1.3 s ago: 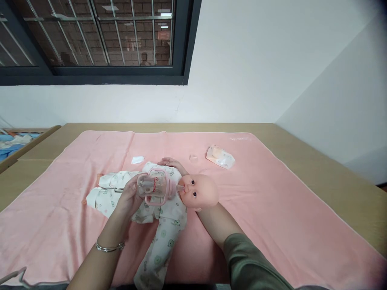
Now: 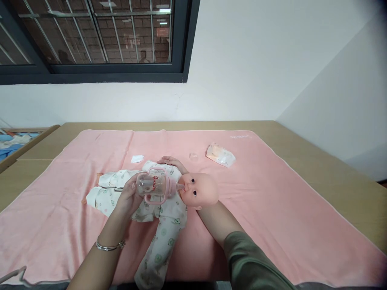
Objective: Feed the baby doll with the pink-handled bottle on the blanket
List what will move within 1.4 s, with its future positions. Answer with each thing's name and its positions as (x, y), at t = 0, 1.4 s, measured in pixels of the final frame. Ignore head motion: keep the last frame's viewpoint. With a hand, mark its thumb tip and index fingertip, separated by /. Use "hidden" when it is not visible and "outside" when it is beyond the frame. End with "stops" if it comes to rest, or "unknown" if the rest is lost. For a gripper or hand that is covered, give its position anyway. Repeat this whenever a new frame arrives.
right hand: (178, 192)/(167, 164) (175, 184)/(167, 163)

